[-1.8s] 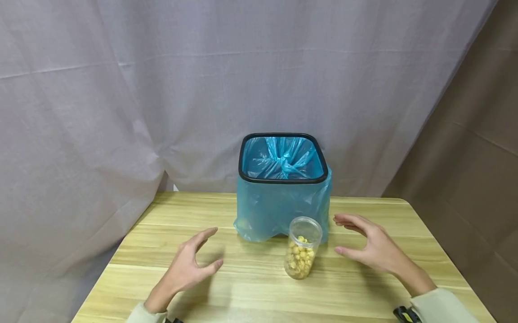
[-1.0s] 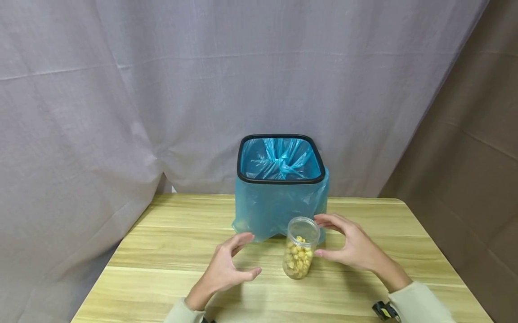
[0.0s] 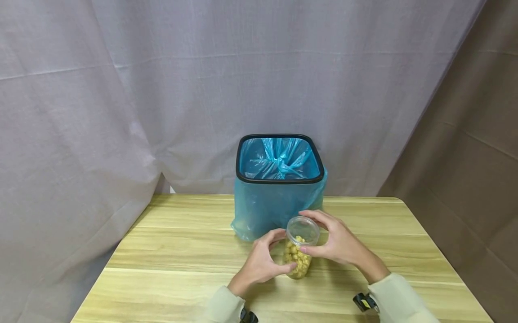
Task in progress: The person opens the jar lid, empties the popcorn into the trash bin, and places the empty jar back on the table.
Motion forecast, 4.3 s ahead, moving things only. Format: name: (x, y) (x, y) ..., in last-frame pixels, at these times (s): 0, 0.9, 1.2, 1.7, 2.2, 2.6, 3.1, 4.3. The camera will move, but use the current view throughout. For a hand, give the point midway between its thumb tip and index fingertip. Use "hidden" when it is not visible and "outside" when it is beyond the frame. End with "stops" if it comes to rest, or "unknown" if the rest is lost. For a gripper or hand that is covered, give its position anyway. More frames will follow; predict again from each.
clear plastic jar: (300, 253) (299, 252) (297, 251) (288, 252) (276, 258) (270, 259) (262, 259) (261, 265)
clear round jar lid: (303, 230) (304, 231) (304, 233) (302, 236) (298, 245) (295, 248) (288, 249) (288, 256)
yellow popcorn: (297, 259) (296, 256) (292, 255) (283, 257) (271, 261) (263, 262) (255, 261) (255, 266)
left hand: (302, 246) (313, 252) (311, 251) (303, 252) (290, 259) (282, 260) (272, 259) (269, 262)
right hand: (307, 230) (303, 231) (303, 233) (301, 238) (299, 243) (298, 248) (296, 245) (291, 260)

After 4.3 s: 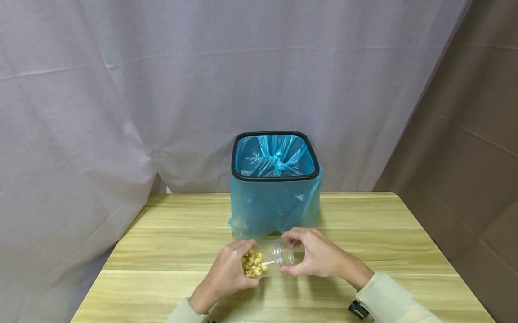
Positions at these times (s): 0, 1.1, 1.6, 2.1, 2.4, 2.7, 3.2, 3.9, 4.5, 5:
left hand: (267, 260) (267, 277) (268, 266) (268, 260) (267, 261) (266, 260) (268, 265) stops

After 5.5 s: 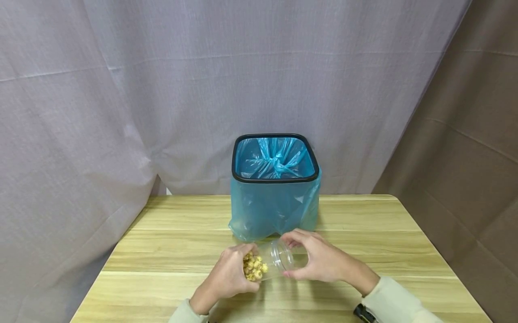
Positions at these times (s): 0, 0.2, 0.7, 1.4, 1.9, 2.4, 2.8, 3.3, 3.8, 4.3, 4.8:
clear plastic jar: (258, 265) (258, 266) (259, 265) (258, 264) (254, 262) (252, 262) (250, 262) (249, 262) (235, 262) (210, 243) (187, 200)
clear round jar lid: (282, 256) (283, 257) (284, 256) (285, 255) (300, 247) (321, 253) (322, 272) (324, 277) stops
yellow popcorn: (254, 267) (254, 268) (255, 267) (254, 267) (249, 266) (247, 265) (246, 266) (244, 266) (231, 266) (207, 248) (184, 204)
left hand: (268, 266) (269, 268) (269, 268) (269, 267) (265, 265) (263, 266) (261, 266) (260, 266) (246, 265) (221, 249) (200, 204)
right hand: (290, 255) (291, 256) (288, 253) (288, 253) (305, 246) (323, 255) (325, 268) (326, 275) (325, 271) (336, 229) (335, 185)

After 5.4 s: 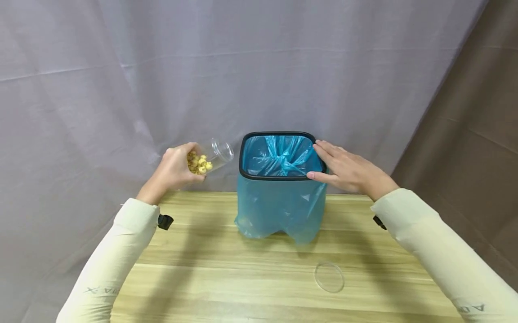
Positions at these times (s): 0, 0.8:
clear plastic jar: (202, 161) (214, 143)
yellow popcorn: (198, 163) (214, 146)
left hand: (211, 165) (224, 143)

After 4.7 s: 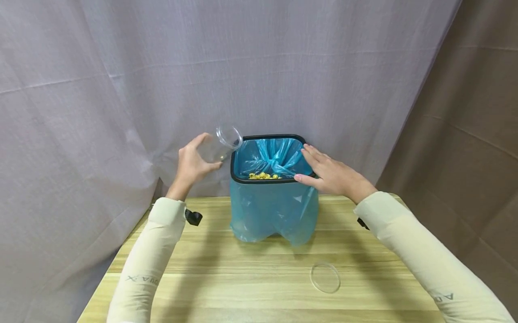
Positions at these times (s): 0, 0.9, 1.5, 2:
clear plastic jar: (215, 148) (207, 188) (210, 209) (212, 210)
left hand: (226, 151) (223, 185) (225, 204) (228, 207)

